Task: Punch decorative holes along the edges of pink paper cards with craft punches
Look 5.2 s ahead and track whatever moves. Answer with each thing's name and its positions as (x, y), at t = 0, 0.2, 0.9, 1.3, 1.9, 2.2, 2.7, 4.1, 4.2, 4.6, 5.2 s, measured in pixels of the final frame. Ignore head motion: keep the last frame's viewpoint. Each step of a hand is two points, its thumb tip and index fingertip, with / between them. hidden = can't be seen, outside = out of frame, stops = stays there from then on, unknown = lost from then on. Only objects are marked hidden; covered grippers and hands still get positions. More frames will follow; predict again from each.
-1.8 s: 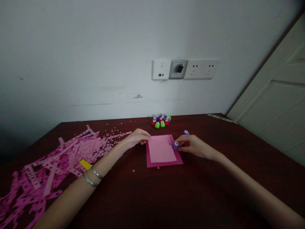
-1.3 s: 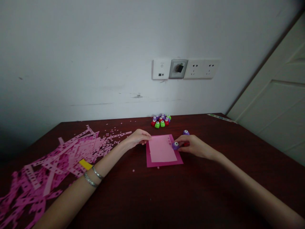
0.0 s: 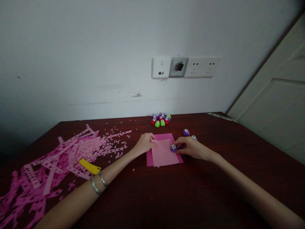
purple craft punch: (173, 148) (173, 149) (174, 149) (174, 150) (174, 150) (174, 150) (173, 149) (186, 146) (186, 146) (187, 145) (189, 144)
left hand: (157, 144)/(156, 142) (158, 146)/(155, 140) (167, 137)/(163, 146) (177, 144)/(171, 152) (178, 147)/(169, 153) (179, 145)/(169, 152) (166, 163)/(163, 143) (161, 159)/(157, 143) (160, 159)/(157, 142) (159, 157)/(156, 141) (156, 142)/(153, 131)
right hand: (176, 151)/(171, 146) (176, 152)/(171, 147) (174, 143)/(182, 152) (172, 146)/(183, 156) (172, 149)/(180, 155) (172, 148)/(180, 155) (176, 150)/(176, 145) (186, 146)/(186, 146) (185, 145)/(184, 146) (176, 148)/(176, 153) (178, 143)/(176, 145)

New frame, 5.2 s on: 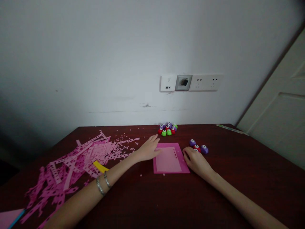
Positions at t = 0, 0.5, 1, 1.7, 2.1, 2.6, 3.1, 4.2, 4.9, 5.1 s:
red craft punch: (160, 132) (160, 131) (160, 131) (159, 132) (163, 141) (168, 146) (167, 145) (173, 141) (183, 152) (184, 156)
left hand: (163, 150)/(160, 139) (161, 133)/(158, 133) (161, 134)/(158, 133) (158, 135)/(157, 134) (161, 145)/(161, 143) (166, 150)/(167, 147) (168, 149)/(167, 147) (166, 150)/(172, 145) (160, 152)/(157, 148) (160, 153)/(157, 148)
right hand: (185, 153)/(183, 155) (185, 152)/(182, 155) (185, 152)/(183, 155) (185, 152)/(183, 155) (185, 153)/(183, 155) (176, 153)/(172, 149) (171, 151)/(167, 148) (171, 146)/(170, 142) (186, 158)/(181, 152) (187, 162)/(181, 156)

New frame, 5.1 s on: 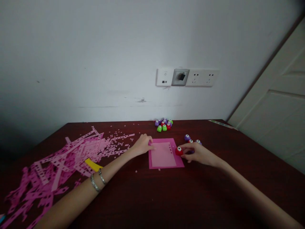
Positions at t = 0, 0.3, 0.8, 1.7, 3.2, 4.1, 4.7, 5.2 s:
left hand: (155, 149)/(152, 144) (155, 148)/(152, 144) (154, 142)/(153, 143) (154, 142)/(152, 143) (169, 166)/(167, 149) (172, 147)/(167, 153) (177, 155)/(171, 155) (177, 155)/(171, 154)
right hand: (182, 157)/(176, 151) (182, 157)/(177, 153) (182, 157)/(179, 153) (180, 157)/(176, 153) (179, 158)/(174, 154) (179, 150)/(187, 158) (175, 151)/(184, 159) (174, 152)/(183, 159)

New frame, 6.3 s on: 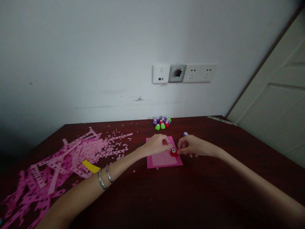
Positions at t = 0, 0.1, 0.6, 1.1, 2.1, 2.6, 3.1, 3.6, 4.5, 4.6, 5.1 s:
red craft punch: (173, 153) (173, 153) (174, 153) (175, 154) (174, 153) (174, 152) (174, 152) (174, 152) (179, 150) (181, 150) (192, 153)
left hand: (172, 146)/(169, 147) (171, 150)/(168, 146) (172, 144)/(167, 153) (178, 152)/(170, 156) (167, 156)/(167, 147) (166, 159)/(167, 147) stops
right hand: (176, 153)/(181, 153) (175, 152)/(178, 152) (171, 150)/(184, 155) (173, 154)/(180, 157) (170, 152)/(180, 155) (177, 156)/(174, 150) (178, 156)/(174, 152) (177, 155)/(174, 152) (182, 153)/(180, 150) (184, 153)/(182, 150) (194, 157)/(194, 155)

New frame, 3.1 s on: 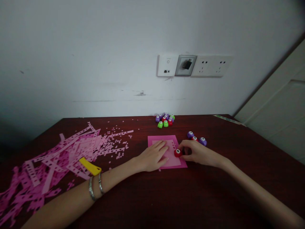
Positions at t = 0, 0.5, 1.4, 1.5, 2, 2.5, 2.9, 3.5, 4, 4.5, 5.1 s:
red craft punch: (178, 153) (178, 152) (183, 151) (185, 150) (198, 154) (204, 153) (206, 155) stops
left hand: (169, 159)/(170, 147) (169, 160)/(171, 147) (168, 160)/(170, 147) (168, 160)/(170, 147) (168, 160)/(170, 147) (168, 160)/(170, 147) (168, 160)/(170, 146) (168, 160)/(169, 145) (158, 130)/(158, 126) (163, 127)/(156, 127) (158, 127)/(156, 127)
right hand: (182, 157)/(178, 153) (181, 156)/(178, 152) (186, 154)/(184, 150) (188, 154)/(185, 150) (200, 159)/(199, 156) (206, 157)/(204, 154) (195, 145)/(197, 150) (178, 136)/(174, 135) (177, 137)/(174, 137) stops

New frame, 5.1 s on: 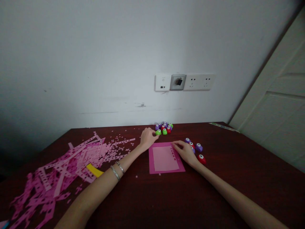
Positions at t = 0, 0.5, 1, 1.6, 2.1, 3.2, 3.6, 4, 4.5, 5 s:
green craft punch: (158, 133) (162, 139) (164, 139) (169, 140) (171, 141) (184, 159) (183, 160) (182, 159) (181, 160) (179, 161)
left hand: (158, 135)/(156, 135) (162, 144)/(160, 142) (164, 145)/(165, 140) (166, 147)/(170, 143) (158, 146)/(162, 146) (156, 153)/(154, 148) (156, 149)/(155, 149) stops
right hand: (174, 144)/(171, 144) (170, 145)/(167, 144) (166, 145)/(163, 140) (168, 145)/(167, 138) (171, 145)/(170, 140) (190, 162)/(183, 160) (189, 163)/(182, 160) (187, 162)/(181, 159) (186, 164)/(180, 159) (184, 164)/(179, 160)

